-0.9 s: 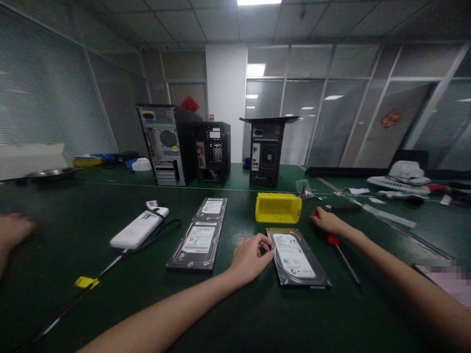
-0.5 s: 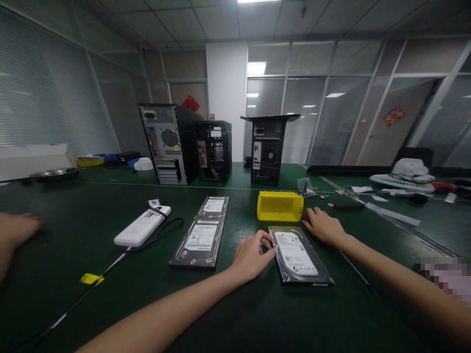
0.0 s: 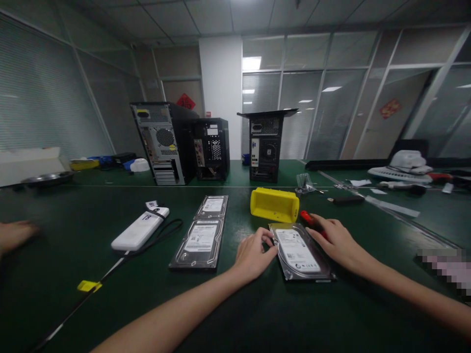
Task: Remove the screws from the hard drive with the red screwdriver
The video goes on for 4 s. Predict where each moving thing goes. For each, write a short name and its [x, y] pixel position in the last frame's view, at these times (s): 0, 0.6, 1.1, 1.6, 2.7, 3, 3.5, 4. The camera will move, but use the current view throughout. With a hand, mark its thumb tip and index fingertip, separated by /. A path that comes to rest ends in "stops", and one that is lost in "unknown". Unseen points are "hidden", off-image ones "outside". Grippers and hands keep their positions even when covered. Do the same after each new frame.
right hand: [310, 228]/[311, 215] [296, 209]/[301, 210] [287, 213]/[285, 207] [277, 209]/[276, 207] [282, 211]/[281, 210] [283, 206]/[282, 207] [309, 231]/[306, 235] [318, 239]/[313, 238]

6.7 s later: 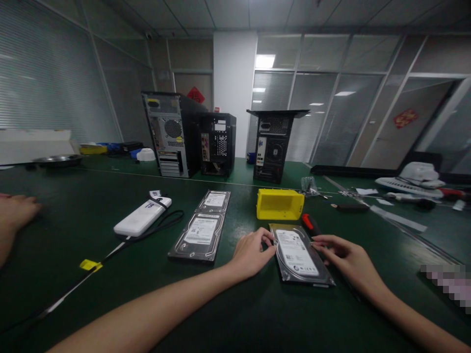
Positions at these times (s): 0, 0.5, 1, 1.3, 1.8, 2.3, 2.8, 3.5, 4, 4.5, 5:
right hand: [317, 246]/[313, 242] [320, 249]/[312, 246] [322, 250]/[313, 247] [321, 252]/[313, 246] stops

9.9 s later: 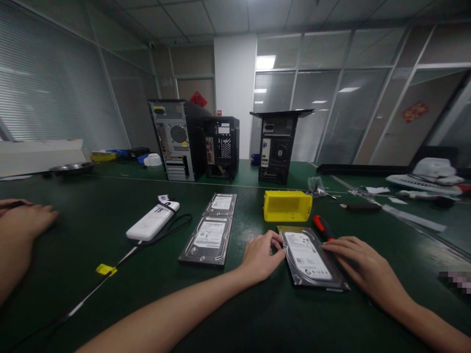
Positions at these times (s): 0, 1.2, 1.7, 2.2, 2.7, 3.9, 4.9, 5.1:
red and black screwdriver: [330, 237] [330, 237] [330, 237] [330, 237] [330, 237] [330, 237] [342, 207] [334, 197]
right hand: [336, 258]/[323, 247] [336, 258]/[321, 247] [335, 258]/[322, 247] [335, 258]/[322, 246] [334, 258]/[324, 247] [338, 257]/[323, 246] [338, 190]/[335, 179] [339, 178]/[339, 159]

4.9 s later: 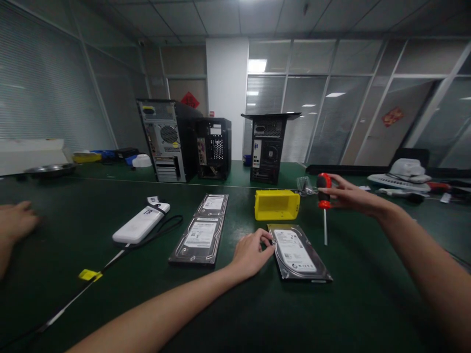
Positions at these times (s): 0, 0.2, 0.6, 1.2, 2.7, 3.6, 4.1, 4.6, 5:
red and black screwdriver: [325, 204] [317, 194] [312, 199] [311, 200] [339, 227] [326, 235] stops
right hand: [322, 188]/[319, 178] [321, 177]/[322, 160] [311, 186]/[310, 162] [310, 187]/[309, 164] [320, 215]/[316, 199] [312, 239]/[309, 242] [310, 240]/[308, 242] [312, 243]/[310, 244] [312, 244]/[309, 245]

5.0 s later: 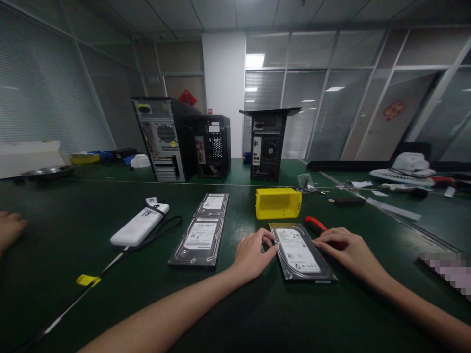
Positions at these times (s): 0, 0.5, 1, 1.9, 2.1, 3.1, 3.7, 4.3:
right hand: [316, 244]/[313, 245] [316, 244]/[313, 244] [317, 245]/[313, 242] [319, 247]/[311, 241] [319, 246]/[311, 241] [323, 253]/[312, 242] stops

